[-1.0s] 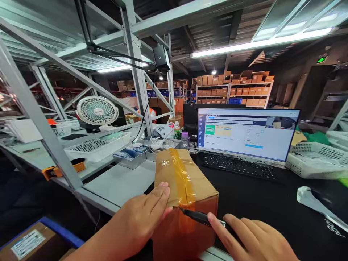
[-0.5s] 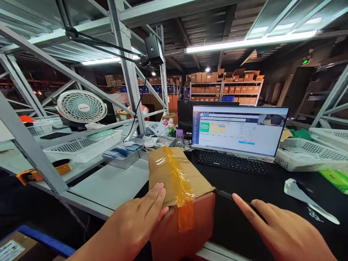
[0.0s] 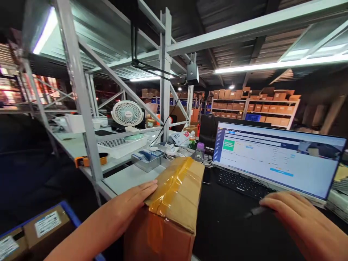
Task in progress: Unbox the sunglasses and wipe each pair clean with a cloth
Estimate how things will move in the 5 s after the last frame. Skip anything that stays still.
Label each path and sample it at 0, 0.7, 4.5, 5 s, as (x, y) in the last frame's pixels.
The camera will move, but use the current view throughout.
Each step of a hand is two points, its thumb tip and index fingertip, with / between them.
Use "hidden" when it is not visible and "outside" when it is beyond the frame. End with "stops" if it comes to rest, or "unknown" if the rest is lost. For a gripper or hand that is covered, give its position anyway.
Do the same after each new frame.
brown cardboard shipping box: (169, 210) (168, 227) (173, 172) (173, 172)
black utility knife: (218, 221) (155, 204) hidden (332, 211)
left hand: (138, 202)/(158, 188) (138, 220)/(149, 192) unknown

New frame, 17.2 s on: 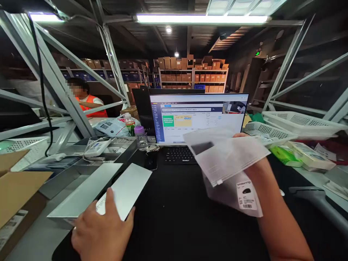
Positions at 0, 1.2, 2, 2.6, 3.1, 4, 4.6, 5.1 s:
silver sunglasses box: (125, 192) (108, 201) stops
frosted plastic zip pouch: (228, 168) (193, 169) (180, 195) (182, 205) (172, 196) stops
frosted plastic zip pouch: (228, 181) (209, 214) stops
left hand: (129, 201)/(107, 190) (176, 180)/(179, 186) (166, 179)/(170, 178) (167, 192)/(173, 188) (151, 181)/(157, 180) (157, 183)/(163, 182) (161, 183)/(166, 182) (163, 183)/(167, 182)
right hand: (234, 140)/(231, 139) (204, 152)/(205, 153) (193, 161)/(193, 163) (175, 186)/(175, 187) (195, 166)/(191, 165) (183, 177)/(177, 175) (181, 180)/(176, 179) (181, 178)/(177, 179)

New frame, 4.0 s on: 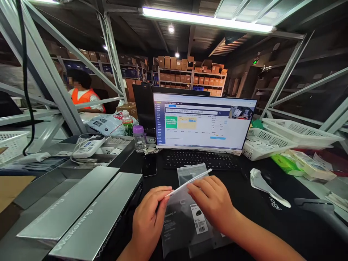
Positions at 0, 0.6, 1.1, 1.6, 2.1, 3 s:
frosted plastic zip pouch: (184, 215) (183, 215) (183, 213) (189, 211) (214, 195) (200, 188)
black cleaning cloth: hidden hidden hidden hidden (183, 203) (172, 190)
left hand: (164, 196)/(172, 195) (168, 196)/(174, 195) (169, 195)/(175, 194) (182, 202)/(172, 179) (177, 190)/(176, 196) (170, 184)/(172, 186)
right hand: (194, 189)/(188, 187) (192, 192)/(186, 191) (190, 189)/(186, 190) (207, 180)/(206, 185) (243, 157)/(245, 165) (221, 162)/(215, 162)

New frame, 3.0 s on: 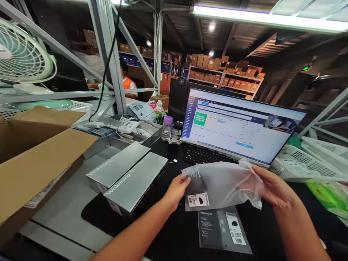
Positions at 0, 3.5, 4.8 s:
frosted plastic zip pouch: (222, 186) (220, 185) (263, 192)
black cleaning cloth: (194, 179) (247, 178) (269, 145)
left hand: (192, 174)/(193, 177) (199, 180)/(171, 162) (238, 158)/(234, 163)
right hand: (252, 168)/(244, 166) (268, 170)/(255, 166) (287, 102)/(276, 105)

